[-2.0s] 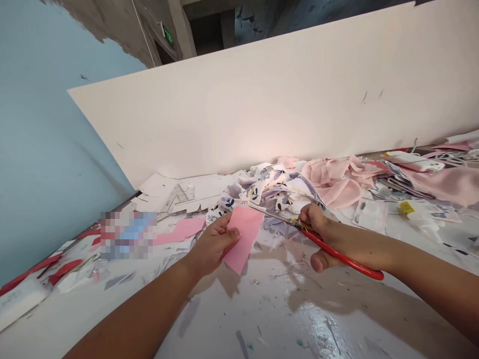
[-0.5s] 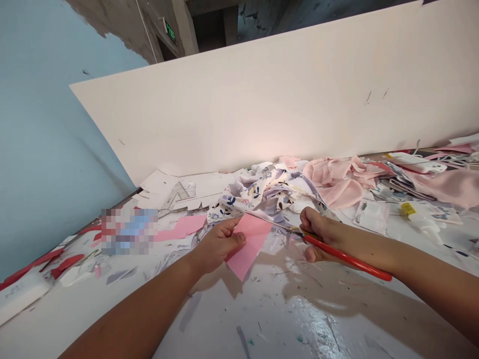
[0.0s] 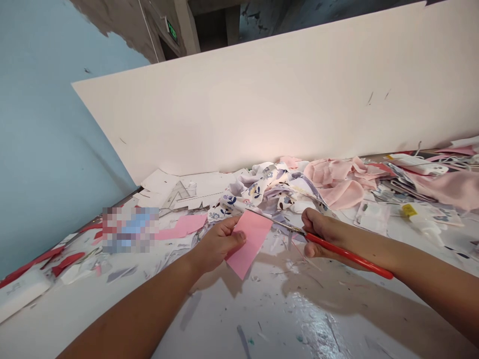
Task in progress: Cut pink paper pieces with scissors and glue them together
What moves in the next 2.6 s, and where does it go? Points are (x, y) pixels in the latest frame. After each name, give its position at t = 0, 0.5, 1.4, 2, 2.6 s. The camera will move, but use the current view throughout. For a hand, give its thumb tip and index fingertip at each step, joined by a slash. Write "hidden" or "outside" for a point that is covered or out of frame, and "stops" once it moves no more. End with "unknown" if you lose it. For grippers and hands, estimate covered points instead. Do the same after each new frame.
left hand: (247, 233)/(254, 227) (246, 233)/(254, 226) (246, 233)/(252, 229) (248, 240)/(252, 241) (247, 240)/(252, 237)

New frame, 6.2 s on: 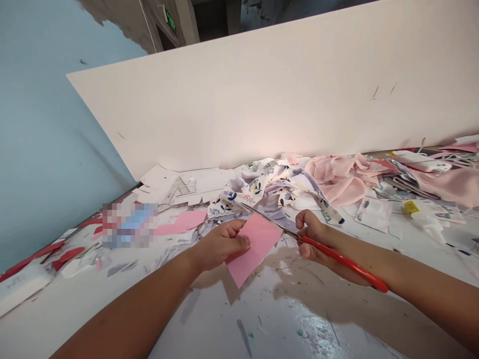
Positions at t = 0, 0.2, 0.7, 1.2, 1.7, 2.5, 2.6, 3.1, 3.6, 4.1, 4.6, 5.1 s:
scissors with red and yellow handles: (301, 238) (301, 238) (301, 230) (302, 224) (320, 225) (320, 225) (320, 225) (320, 225) (320, 225) (320, 225) (305, 224) (331, 207)
pink paper rectangle: (253, 247) (253, 248) (253, 245) (253, 243) (271, 263) (270, 236) (269, 237) (270, 235) (270, 230) (269, 224) (264, 236) (270, 247)
left hand: (252, 238)/(255, 240) (252, 239)/(254, 240) (252, 239)/(258, 239) (253, 236)/(260, 227) (263, 257)/(271, 252) (254, 238)/(247, 224) (254, 239)/(247, 224) (251, 234)/(248, 233) (248, 230)/(246, 229) (246, 224)/(242, 223) (244, 228)/(240, 224) (250, 237)/(253, 228)
right hand: (294, 246)/(304, 231) (293, 243)/(304, 231) (296, 240)/(303, 234) (310, 231)/(309, 221) (284, 239)/(297, 251) (285, 224)/(292, 234) (286, 224)/(292, 234) (287, 224)/(290, 230) (288, 218)/(291, 224) (304, 223)/(302, 228) (320, 234)/(321, 236) (337, 219)/(339, 222)

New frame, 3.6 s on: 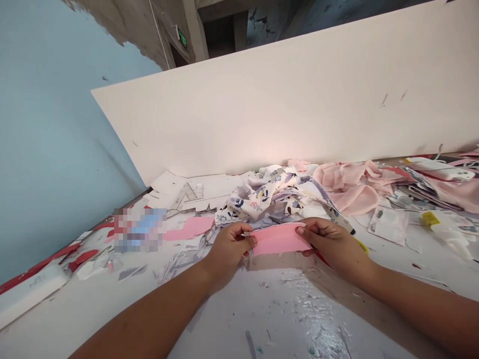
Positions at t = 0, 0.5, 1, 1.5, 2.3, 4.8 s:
scissors with red and yellow handles: (317, 251) (317, 251) (312, 235) (338, 218) (315, 198) (308, 171)
pink paper rectangle: (278, 238) (277, 232) (274, 243) (281, 254) stops
floral print fabric: (273, 193) (273, 193) (273, 193) (273, 193) (269, 189) (256, 206)
left hand: (256, 238)/(254, 236) (254, 232)/(250, 231) (252, 235)/(248, 232) (258, 245)/(261, 236) (244, 181)/(248, 182) (271, 164)/(269, 172)
right hand: (297, 227)/(300, 234) (314, 233)/(312, 237) (331, 245)/(332, 247) (349, 229)/(351, 232) (316, 213)/(324, 202) (298, 175)/(310, 186)

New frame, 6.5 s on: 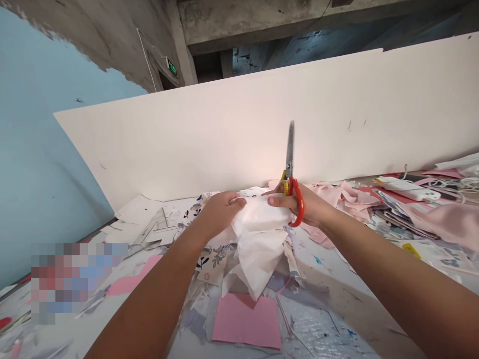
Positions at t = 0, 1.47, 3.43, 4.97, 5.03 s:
scissors with red and yellow handles: hidden (310, 172) (291, 180) stops
white fabric piece: (257, 234) (270, 229) (254, 222) stops
left hand: (244, 200)/(238, 211) (251, 215)/(250, 224) (239, 197)/(235, 190) (226, 207)/(226, 191) (226, 207)/(227, 189)

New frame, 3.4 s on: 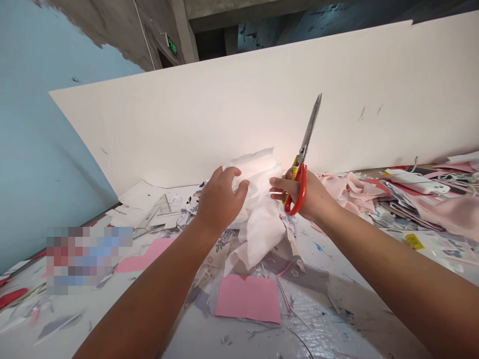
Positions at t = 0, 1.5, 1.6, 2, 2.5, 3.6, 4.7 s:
scissors with red and yellow handles: (299, 166) (298, 165) (299, 164) (303, 160) (312, 158) (300, 163) (296, 170)
white fabric piece: (258, 207) (259, 207) (259, 210) (265, 207) (258, 208) (260, 219) (258, 223)
left hand: (244, 182)/(240, 175) (230, 192)/(231, 177) (231, 191)/(231, 175) (236, 196)/(231, 169) (225, 177)/(222, 184) (229, 183)/(225, 182) (234, 286)/(230, 293)
right hand: (269, 181)/(285, 183) (276, 196)/(283, 189) (278, 195)/(284, 189) (282, 187)/(287, 181) (290, 167)/(294, 176) (277, 178)/(292, 184) (275, 183)/(293, 189)

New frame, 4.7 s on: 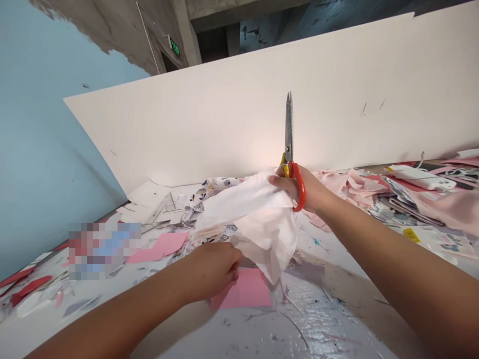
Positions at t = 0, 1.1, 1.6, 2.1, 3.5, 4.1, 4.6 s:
scissors with red and yellow handles: (290, 167) (289, 164) (284, 167) (279, 172) (280, 171) (277, 174) (283, 169)
pink paper rectangle: (243, 289) (248, 197) (248, 202) (251, 206) (246, 191) stops
white fabric piece: (254, 216) (261, 232) (260, 236) (260, 238) (257, 228) stops
left hand: (232, 273)/(229, 279) (238, 191)/(232, 198) (242, 201)/(238, 187) (245, 204)/(243, 190) (235, 208)/(232, 189) (233, 207)/(235, 197) (233, 204)/(229, 200)
right hand: (270, 180)/(287, 184) (262, 188)/(283, 187) (263, 189)/(275, 189) (264, 197)/(277, 184) (265, 199)/(287, 184) (263, 199)/(281, 184) (269, 193)/(289, 187)

